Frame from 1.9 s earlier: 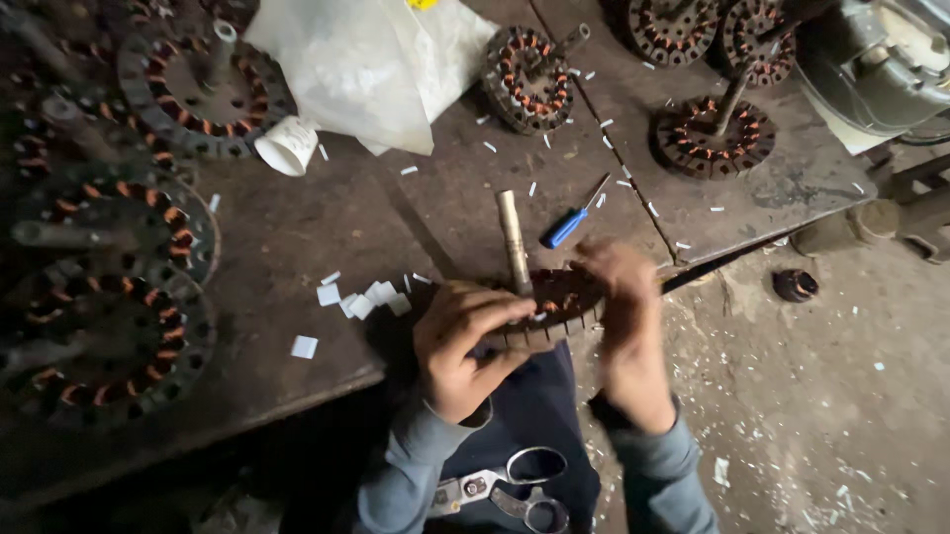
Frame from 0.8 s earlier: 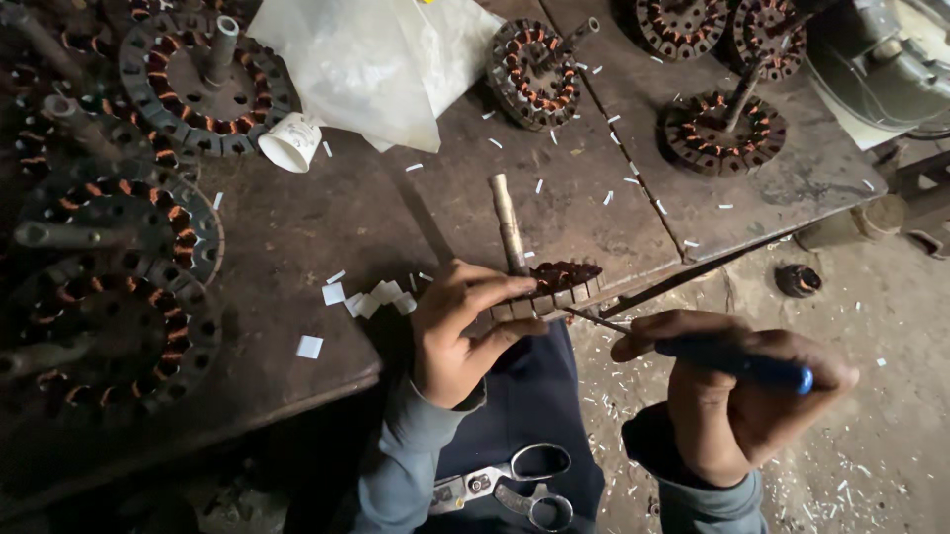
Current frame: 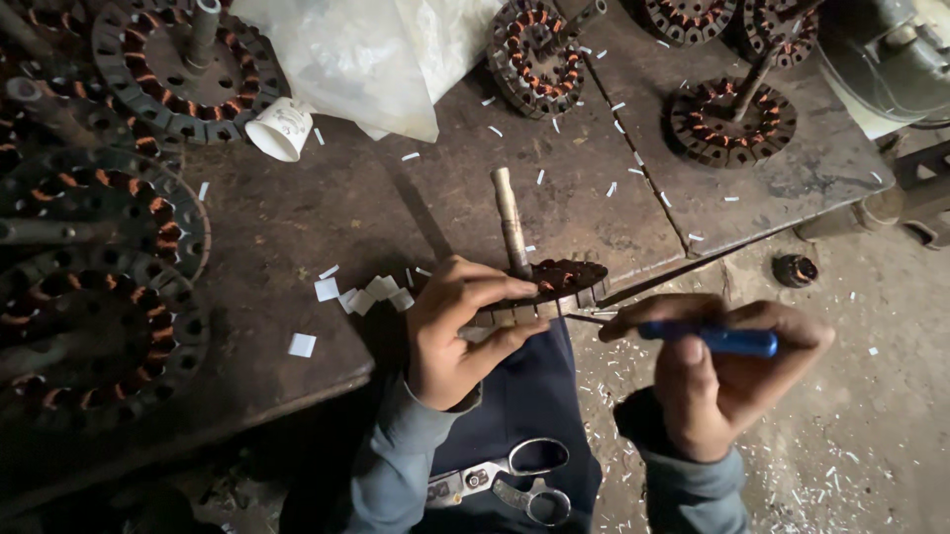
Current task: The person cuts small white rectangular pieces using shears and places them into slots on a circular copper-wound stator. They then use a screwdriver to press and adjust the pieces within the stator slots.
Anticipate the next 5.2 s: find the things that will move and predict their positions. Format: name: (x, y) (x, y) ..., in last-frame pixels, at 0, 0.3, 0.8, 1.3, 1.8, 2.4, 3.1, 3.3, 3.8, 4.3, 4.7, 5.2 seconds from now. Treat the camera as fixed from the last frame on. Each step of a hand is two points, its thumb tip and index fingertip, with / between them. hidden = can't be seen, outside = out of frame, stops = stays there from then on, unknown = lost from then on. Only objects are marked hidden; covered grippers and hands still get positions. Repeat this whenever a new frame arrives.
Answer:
copper-wound stator with metal shaft: (531, 292) (533, 290) (537, 292) (540, 294) (537, 294) (522, 279) (511, 278) (523, 280) stops
blue-handled screwdriver: (668, 329) (666, 310) (733, 330) (682, 349) (824, 329) (583, 199) stops
small white rectangular piece: (301, 344) (301, 344) (301, 344) (301, 344) (301, 344) (301, 344) (426, 324) (463, 318) (557, 303) (568, 311) (562, 308) hidden
left hand: (538, 325)/(524, 286) (544, 321)/(522, 284) (550, 325)/(526, 282) (551, 328)/(532, 287) (550, 329)/(527, 288) (534, 302)/(510, 258) (527, 304)/(502, 264) (533, 310)/(505, 267) (536, 311)/(510, 270) (541, 315)/(517, 273) (541, 314)/(522, 272) (540, 313)/(527, 271)
right hand: (689, 344)/(757, 315) (707, 319)/(773, 297) (775, 340)/(840, 324) (648, 351)/(702, 332) (791, 321)/(831, 317) (602, 290)/(616, 253) (369, 455)/(324, 408) (539, 417)/(526, 368) (576, 306)/(591, 303) (586, 310)/(598, 317) (578, 312)/(570, 310) (581, 331)/(584, 326)

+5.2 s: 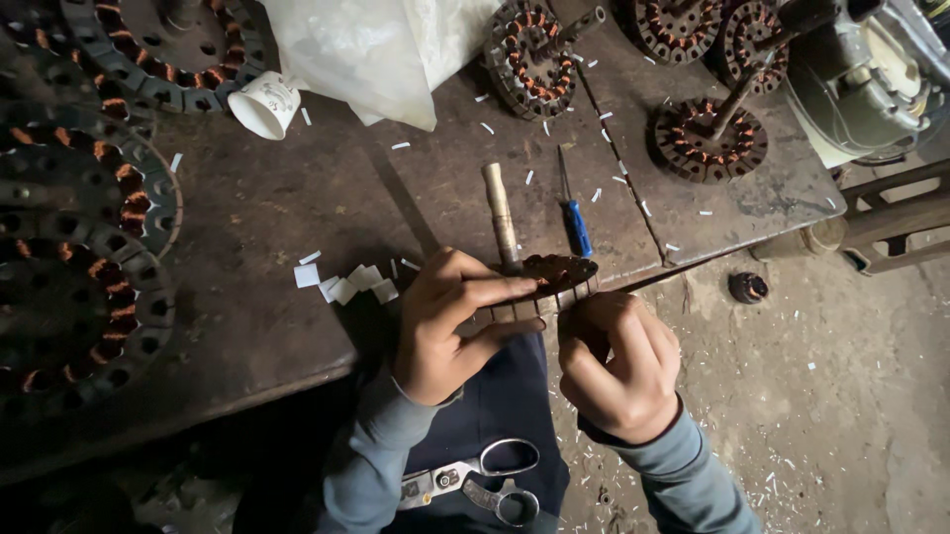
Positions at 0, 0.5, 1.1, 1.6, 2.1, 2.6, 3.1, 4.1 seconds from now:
copper-wound stator with metal shaft: (520, 291) (520, 291) (518, 294) (528, 306) (517, 324) (505, 333) (503, 333) (499, 300)
left hand: (536, 322)/(528, 280) (533, 319)/(531, 279) (513, 318)/(518, 279) (505, 329)/(533, 292) (523, 345)/(510, 314) (512, 372)/(506, 319) (510, 375)/(515, 334) (488, 331)/(499, 288)
right hand: (573, 343)/(579, 338) (569, 341)/(569, 333) (562, 333)/(559, 315) (551, 341)/(561, 338) (548, 355)/(585, 290) (496, 401)/(537, 304) (501, 385)/(541, 317) (505, 323)/(543, 267)

